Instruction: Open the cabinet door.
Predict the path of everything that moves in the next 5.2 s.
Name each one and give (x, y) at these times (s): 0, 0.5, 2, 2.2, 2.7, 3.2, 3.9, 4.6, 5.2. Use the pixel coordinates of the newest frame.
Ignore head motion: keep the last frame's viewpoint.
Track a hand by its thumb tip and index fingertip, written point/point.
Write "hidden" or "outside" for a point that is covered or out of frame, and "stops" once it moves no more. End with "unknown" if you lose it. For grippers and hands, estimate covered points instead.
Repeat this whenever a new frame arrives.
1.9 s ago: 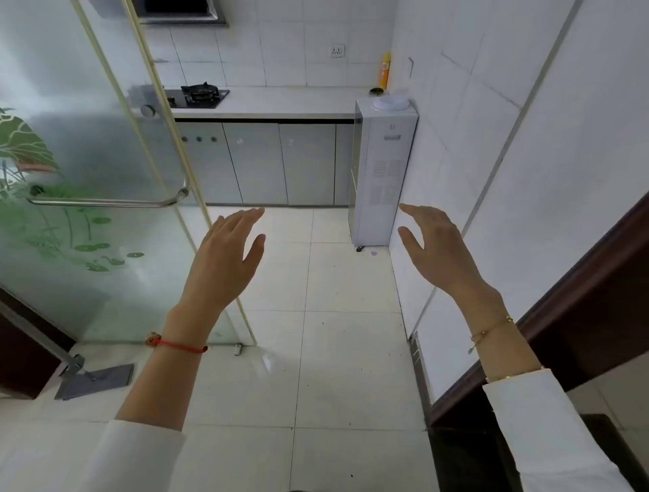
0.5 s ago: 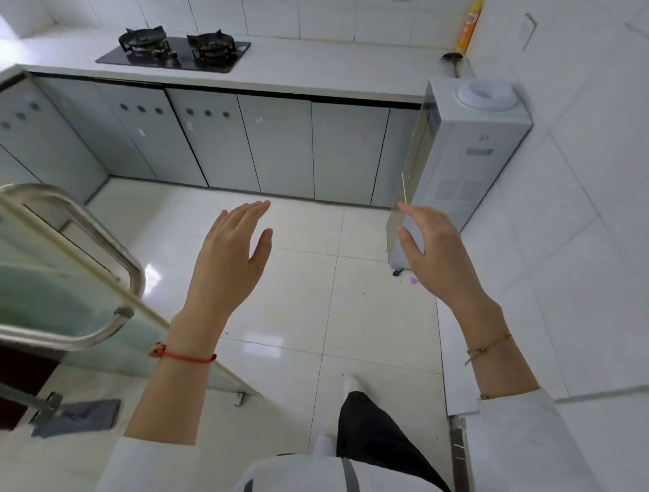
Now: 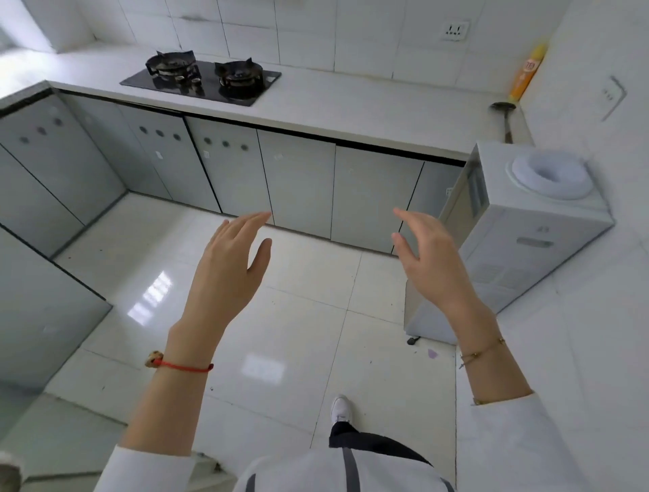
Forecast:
left hand: (263, 242)/(265, 216) (256, 159)/(254, 144) (288, 91)/(289, 84) (291, 116)/(291, 111) (298, 167)/(298, 160) (305, 170)/(305, 161) (322, 143)/(323, 140) (317, 151)/(318, 148) (311, 182)/(300, 167)
right hand: (396, 234)/(397, 210) (357, 145)/(355, 132) (338, 93)/(338, 86) (335, 116)/(335, 110) (332, 162)/(332, 155) (333, 163)/(334, 155) (334, 151)/(336, 142) (329, 156)/(329, 146) (312, 170)/(309, 160)

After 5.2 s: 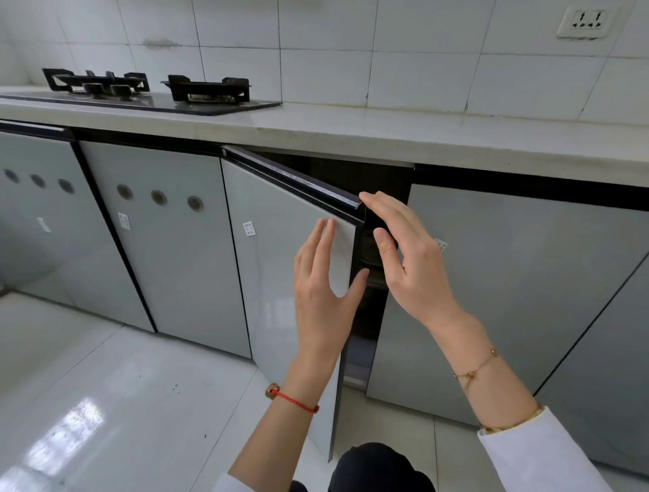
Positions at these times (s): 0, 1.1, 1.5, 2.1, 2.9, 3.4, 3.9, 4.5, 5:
grey cabinet door with black trim (left-hinged): (287, 294) (218, 312) (197, 321) (172, 307) (172, 312) (207, 286) stops
grey cabinet door with black trim (right-hinged): (497, 304) (497, 304) (497, 304) (497, 304) (497, 304) (497, 304) (497, 304) (487, 280) (486, 307)
left hand: (365, 269)/(331, 222) (175, 308)/(144, 255) (87, 305)/(52, 257) (1, 291)/outside (20, 286)/outside (222, 245)/(207, 208) (356, 219)/(349, 189) (415, 208)/(414, 198) (416, 231)/(425, 220)
right hand: (379, 228)/(368, 195) (180, 263)/(150, 219) (79, 265)/(41, 211) outside (82, 243)/(60, 188) (268, 224)/(263, 186) (393, 207)/(395, 178) (423, 203)/(428, 171) (436, 220)/(443, 184)

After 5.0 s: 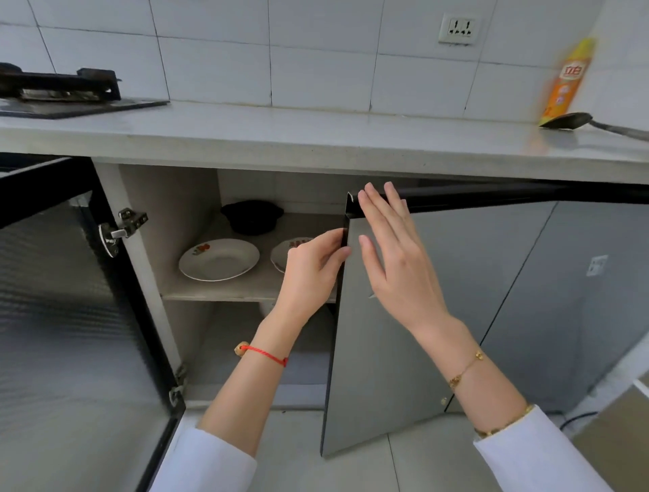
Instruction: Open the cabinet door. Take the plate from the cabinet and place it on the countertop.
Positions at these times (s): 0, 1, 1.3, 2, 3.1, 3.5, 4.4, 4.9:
grey cabinet door with black trim (right-hinged): (426, 314) (557, 420) (571, 423) (575, 396) (469, 416) stops
left hand: (346, 246)/(353, 231) outside outside outside (363, 302)/(359, 262) (216, 270)/(209, 248) (187, 267)/(181, 266) (189, 279)/(188, 269)
right hand: (366, 233)/(368, 192) outside outside outside (488, 317)/(488, 271) (330, 271)/(329, 249) (252, 253)/(256, 253) (255, 261)/(253, 262)

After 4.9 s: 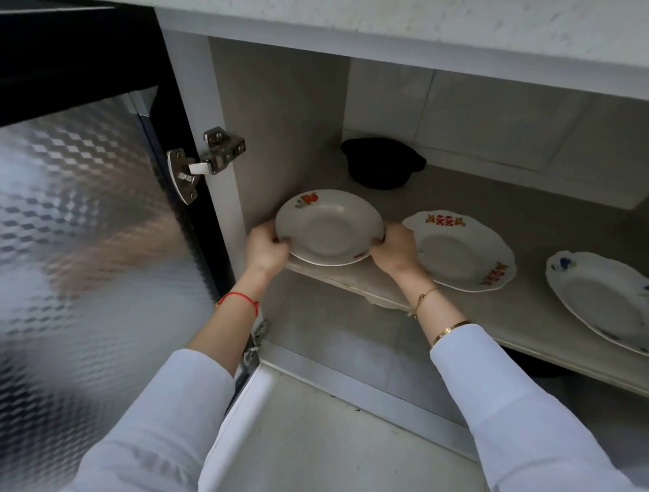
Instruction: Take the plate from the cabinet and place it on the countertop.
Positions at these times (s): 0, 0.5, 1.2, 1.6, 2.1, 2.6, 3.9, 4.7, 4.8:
white plate with orange fruit print: (330, 227) (330, 300) (323, 463) (307, 434) hidden hidden outside outside outside
left hand: (287, 243)/(289, 227) (273, 335)/(281, 298) outside/(220, 464) outside/(200, 438) unknown
right hand: (377, 240)/(373, 238) (398, 328)/(391, 296) outside/(425, 445) (397, 489)/(408, 413) unknown

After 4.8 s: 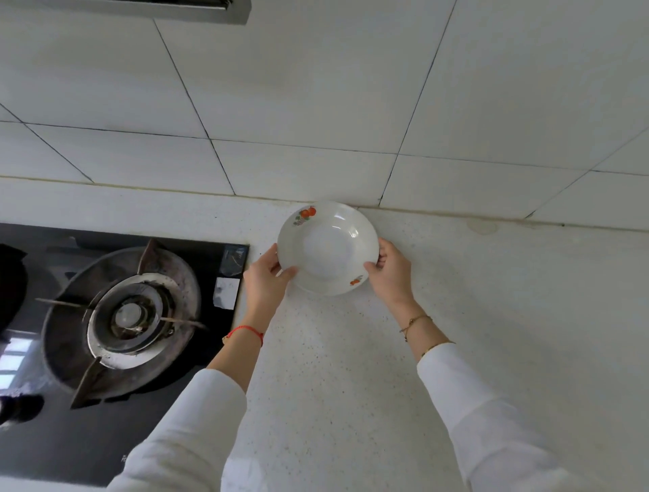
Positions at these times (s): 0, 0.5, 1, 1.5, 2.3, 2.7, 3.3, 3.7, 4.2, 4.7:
left hand: (295, 271)/(292, 246) (289, 260)/(267, 237) (294, 372)/(283, 331) outside outside outside outside outside outside (376, 468)/(370, 450)
right hand: (369, 264)/(371, 241) (374, 260)/(393, 239) (450, 369)/(465, 331) outside outside outside outside outside outside (446, 462)/(452, 443)

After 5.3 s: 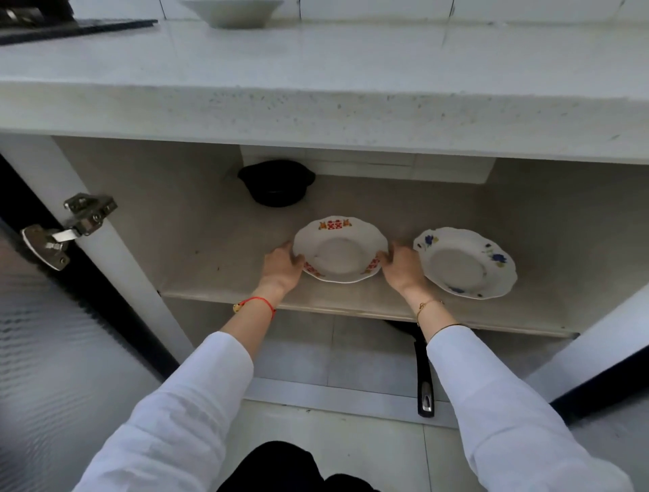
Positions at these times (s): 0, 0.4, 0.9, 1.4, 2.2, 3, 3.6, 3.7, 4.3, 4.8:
scalloped white plate with red pattern: (340, 249) (340, 250) (340, 261) (337, 278) (322, 358) (305, 349) (238, 330) (193, 326) hidden hidden
left hand: (301, 254)/(298, 244) (304, 259)/(303, 255) (303, 279)/(295, 264) (296, 298)/(293, 275) (263, 390)/(249, 343) (246, 385)/(233, 341) (100, 440)/(109, 345) outside/(19, 353) unknown
right hand: (379, 252)/(386, 250) (379, 256)/(381, 251) (382, 266)/(379, 264) (385, 291)/(374, 284) (393, 373)/(388, 338) (373, 368)/(374, 334) (384, 402)/(387, 345) (412, 432)/(408, 354) unknown

